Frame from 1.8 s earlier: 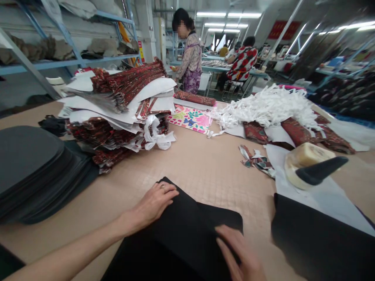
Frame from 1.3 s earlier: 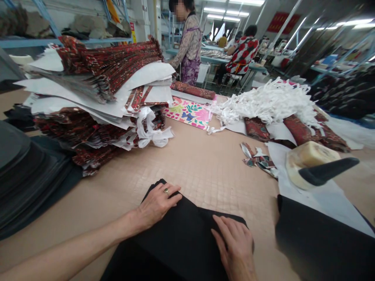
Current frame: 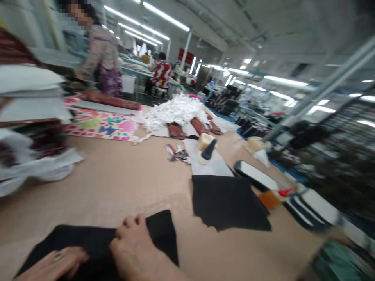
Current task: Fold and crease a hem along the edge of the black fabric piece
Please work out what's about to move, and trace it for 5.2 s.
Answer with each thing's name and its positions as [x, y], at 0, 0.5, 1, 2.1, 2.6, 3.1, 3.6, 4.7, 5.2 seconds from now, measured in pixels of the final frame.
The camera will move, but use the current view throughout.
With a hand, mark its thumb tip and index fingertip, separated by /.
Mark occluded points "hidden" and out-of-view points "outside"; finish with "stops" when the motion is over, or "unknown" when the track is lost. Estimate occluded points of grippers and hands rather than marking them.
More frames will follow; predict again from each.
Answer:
black fabric piece: [100, 251] [99, 258] [98, 265] outside outside outside outside outside outside

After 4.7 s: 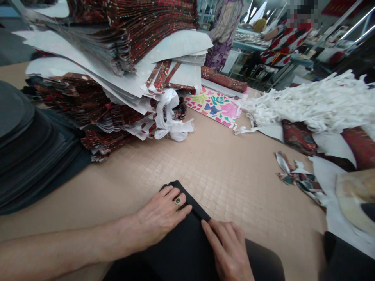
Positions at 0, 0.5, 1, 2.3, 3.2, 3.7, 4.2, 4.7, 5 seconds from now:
black fabric piece: [186, 256] [187, 260] [184, 266] [184, 263] [184, 271] [184, 265] [182, 265] [180, 260] [177, 258]
left hand: [176, 217]/[189, 209] [189, 227]/[204, 218] [193, 234]/[214, 231] [208, 238]/[215, 246] [208, 243]/[227, 238] [207, 241]/[229, 239] [240, 265]/[257, 259] [246, 259]/[271, 256] [250, 257]/[276, 258]
right hand: [214, 240]/[202, 225] [222, 244]/[210, 231] [237, 256]/[227, 241] [229, 257]/[235, 245] [268, 265]/[250, 250] [288, 279]/[272, 255] [286, 274]/[271, 253] outside/[288, 261] outside/[285, 259]

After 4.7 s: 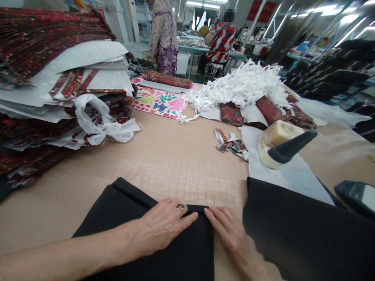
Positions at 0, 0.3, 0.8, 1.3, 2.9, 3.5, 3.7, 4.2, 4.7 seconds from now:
black fabric piece: [152, 259] [150, 259] [149, 257] [150, 257] [110, 279] [110, 279] [110, 279] hidden hidden
black fabric piece: hidden hidden hidden hidden [122, 253] [107, 239] [102, 240] [96, 229] [98, 226]
left hand: [178, 225]/[197, 214] [182, 222]/[201, 213] [181, 224]/[204, 213] [182, 226]/[203, 214] [87, 253]/[105, 235] [110, 202]/[107, 204] [107, 205]/[117, 187] [110, 195]/[124, 176] [110, 192]/[126, 174]
right hand: [218, 225]/[206, 211] [218, 226]/[206, 211] [224, 227]/[212, 210] [228, 225]/[214, 213] unknown

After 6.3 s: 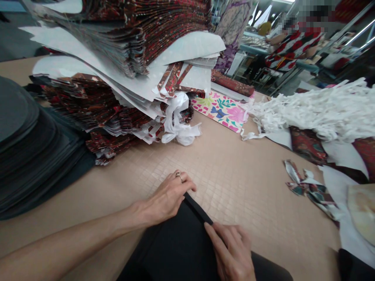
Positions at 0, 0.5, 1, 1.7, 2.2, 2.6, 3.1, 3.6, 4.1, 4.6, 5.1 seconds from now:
black fabric piece: [180, 250] [199, 273] outside outside [202, 279] [194, 263] outside outside outside outside outside
left hand: [181, 197]/[193, 194] [194, 236]/[207, 226] [195, 240]/[216, 229] [210, 253]/[226, 240] [197, 234]/[210, 224] [176, 206]/[188, 198] [222, 253]/[230, 250] [230, 256]/[233, 252] [229, 257]/[236, 260] [225, 252]/[228, 256] [221, 252]/[235, 251]
right hand: [219, 242]/[206, 225] [228, 243]/[219, 232] [244, 262]/[231, 251] [249, 266]/[239, 256] [242, 274]/[228, 251] [243, 269]/[229, 251] [265, 274]/[259, 252] [266, 277]/[257, 259] [250, 279]/[249, 262] [251, 263]/[247, 259] [273, 280]/[251, 261]

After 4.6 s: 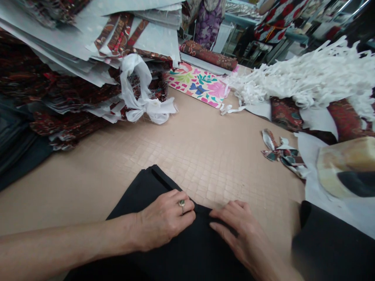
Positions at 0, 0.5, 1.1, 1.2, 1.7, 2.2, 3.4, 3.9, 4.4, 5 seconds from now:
black fabric piece: [173, 254] [173, 257] [172, 257] [171, 258] [158, 214] [159, 211] [167, 255] [166, 255] [166, 253] [167, 252]
left hand: [187, 217]/[192, 220] [185, 218]/[199, 215] [185, 220]/[202, 217] [185, 220]/[202, 218] [214, 242]/[227, 233] [220, 240]/[239, 228] [246, 228]/[249, 229] [257, 246]/[262, 247] [255, 239]/[265, 246] [266, 244]/[263, 246]
right hand: [213, 223]/[210, 220] [230, 233]/[213, 221] [245, 243]/[229, 227] [248, 244]/[231, 226] [247, 242]/[230, 226] [270, 251]/[255, 230] [281, 259]/[277, 240] [270, 257]/[267, 240] [277, 252]/[269, 245] [277, 249]/[267, 240]

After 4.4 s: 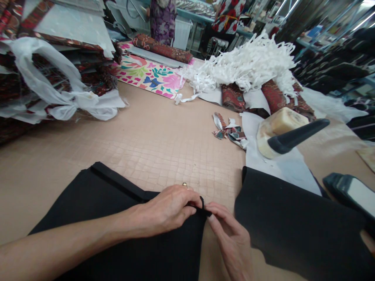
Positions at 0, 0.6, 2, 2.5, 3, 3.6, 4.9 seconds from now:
black fabric piece: [129, 254] [130, 253] [137, 241] [142, 232] [93, 270] stops
black fabric piece: hidden hidden hidden hidden [110, 236] [90, 227] [79, 224]
left hand: [192, 211]/[200, 214] [201, 212]/[201, 215] [134, 200]/[138, 205] [78, 189]/[85, 190] [99, 201]/[111, 194] [85, 188]/[98, 188] [85, 182]/[83, 186]
right hand: [210, 216]/[207, 212] [210, 214]/[206, 209] [205, 206]/[204, 210] [208, 224]/[209, 222] unknown

